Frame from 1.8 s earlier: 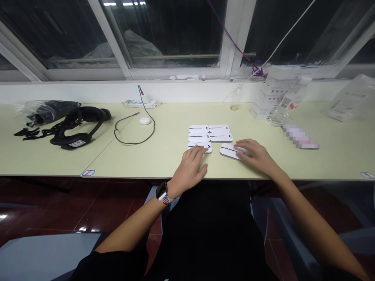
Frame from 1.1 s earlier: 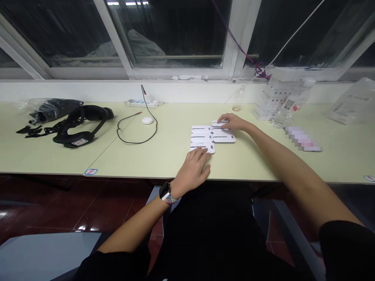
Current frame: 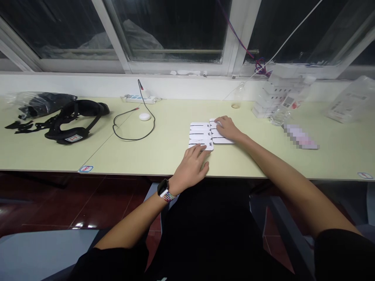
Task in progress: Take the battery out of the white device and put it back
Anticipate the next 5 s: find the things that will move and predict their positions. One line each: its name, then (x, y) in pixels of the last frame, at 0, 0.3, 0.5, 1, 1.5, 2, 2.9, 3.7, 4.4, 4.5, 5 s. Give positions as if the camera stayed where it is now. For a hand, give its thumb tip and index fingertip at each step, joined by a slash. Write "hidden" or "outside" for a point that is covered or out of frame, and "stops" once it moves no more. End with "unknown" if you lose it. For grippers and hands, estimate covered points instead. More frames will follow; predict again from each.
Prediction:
white device with black stripe: (223, 139) (223, 144) (224, 146) (225, 146) (232, 160) (215, 160) (214, 163) stops
white back cover with blue label: hidden hidden hidden hidden hidden (215, 159) (214, 162) (216, 162) (217, 162) (217, 161) (217, 129)
left hand: (207, 162)/(212, 153) (207, 162)/(212, 153) (207, 162)/(212, 154) (207, 162)/(212, 154) (211, 163)/(214, 149) (213, 168)/(215, 149) (211, 170)/(215, 147) (212, 171)/(216, 150) (212, 173)/(216, 152) (212, 173)/(215, 150) (213, 172)/(212, 146)
right hand: (217, 127)/(213, 123) (218, 130)/(214, 126) (218, 131)/(214, 128) (225, 131)/(220, 128) (233, 165)/(226, 156) (226, 159)/(216, 153) (229, 165)/(225, 167) (223, 172)/(215, 160) (225, 168)/(215, 158) (227, 167)/(217, 159) (225, 131)/(220, 129)

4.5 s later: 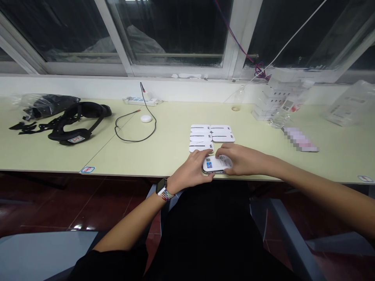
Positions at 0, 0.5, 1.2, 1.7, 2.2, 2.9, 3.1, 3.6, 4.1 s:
white back cover with blue label: (217, 162) (218, 131) (202, 136) stops
black battery: hidden (216, 164) (217, 164) (214, 166) (215, 166) (217, 164) (221, 161) (241, 162) (239, 163)
left hand: (212, 175)/(215, 152) (213, 174)/(213, 148) (211, 173)/(210, 152) (210, 173)/(206, 145) (211, 174)/(205, 145) (212, 172)/(207, 145) stops
right hand: (227, 169)/(217, 161) (225, 133)/(221, 131) (215, 152)/(214, 154) (212, 166)/(213, 167) (212, 166)/(213, 166) (211, 170)/(201, 159) (215, 167)/(211, 158) (248, 166)/(250, 159) (246, 168)/(245, 157)

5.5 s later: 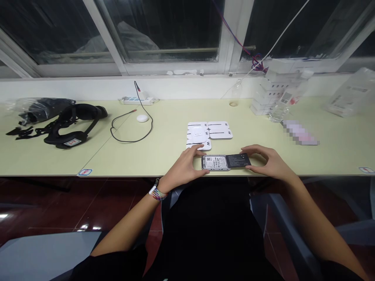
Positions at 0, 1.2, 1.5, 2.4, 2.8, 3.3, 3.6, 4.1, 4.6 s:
white back cover with blue label: (199, 133) (199, 133) (199, 133) (199, 133) (199, 133) (199, 132) (209, 123) (215, 160) (217, 161)
black battery: (238, 160) (236, 158) (228, 155) (215, 161) (215, 162) (216, 162) (216, 162) hidden hidden
left hand: (208, 171)/(205, 146) (208, 172)/(206, 146) (208, 171)/(206, 146) (209, 171)/(207, 145) (209, 171)/(206, 146) (209, 171)/(207, 148) (209, 172)/(203, 141) (209, 171)/(206, 141) (209, 170)/(209, 157)
right hand: (245, 166)/(242, 152) (240, 162)/(239, 147) (230, 161)/(225, 142) (216, 160)/(208, 159) (219, 162)/(209, 156) (191, 139)/(196, 127) (212, 128)/(207, 128) (226, 161)/(212, 158) (221, 169)/(212, 157)

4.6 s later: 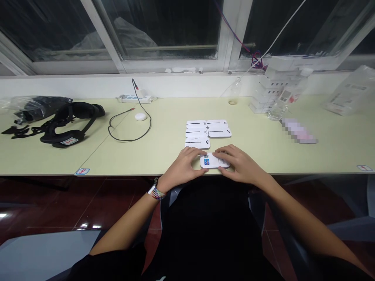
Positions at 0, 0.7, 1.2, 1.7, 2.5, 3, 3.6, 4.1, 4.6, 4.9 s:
white device with black stripe: (217, 123) (217, 123) (217, 123) (217, 123) (217, 123) (217, 123) (216, 125) (218, 132) stops
white device with black stripe: (219, 132) (219, 132) (219, 132) (219, 132) (219, 132) (219, 132) (217, 133) (220, 143) stops
white device with black stripe: (215, 161) (218, 161) (222, 158) (232, 151) (219, 126) (216, 117) (215, 118) (216, 123) stops
left hand: (207, 169)/(208, 156) (204, 164)/(214, 156) (206, 160)/(208, 148) (200, 159)/(207, 149) (200, 160)/(206, 153) stops
right hand: (220, 167)/(211, 156) (228, 164)/(226, 139) (230, 157)/(225, 151) (238, 148)/(235, 144) (222, 129)/(220, 123) (217, 119)/(213, 117) (212, 121)/(211, 119) (213, 127)/(212, 125) stops

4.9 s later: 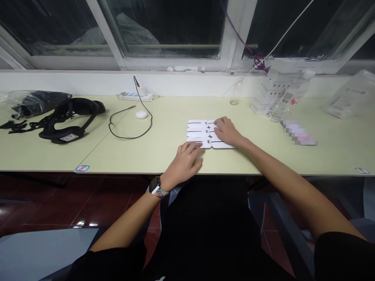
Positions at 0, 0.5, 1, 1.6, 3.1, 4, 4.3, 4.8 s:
white device with black stripe: (199, 143) (199, 143) (197, 147) (194, 155) stops
left hand: (201, 159)/(207, 153) (201, 158)/(206, 153) (193, 155)/(196, 142) (193, 147)/(191, 153) (191, 164)/(195, 141) (192, 163)/(196, 140) (192, 163)/(196, 141) (192, 163)/(194, 137)
right hand: (215, 128)/(213, 126) (216, 127)/(213, 125) (205, 154)/(201, 152) (205, 161)/(193, 147) (207, 157)/(207, 160) (202, 161)/(194, 151) (201, 163)/(194, 150) (208, 146)/(208, 153)

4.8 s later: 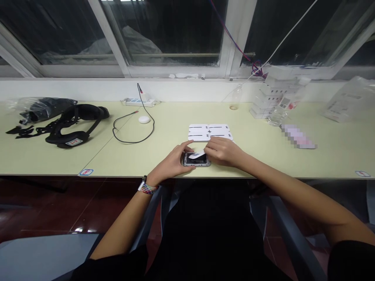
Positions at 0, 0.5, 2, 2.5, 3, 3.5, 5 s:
white back cover with blue label: (198, 154) (223, 139) stops
black battery: (197, 160) (196, 159) (196, 162) (195, 158) (213, 155) (218, 158) (216, 156)
left hand: (194, 167)/(195, 141) (194, 167)/(195, 141) (187, 166)/(185, 138) (189, 166)/(186, 139) stops
right hand: (209, 150)/(209, 157) (229, 138)/(228, 126) (189, 156)/(190, 157) (189, 165)/(187, 159) (220, 158)/(218, 149) (226, 162)/(223, 151) (222, 161)/(220, 146)

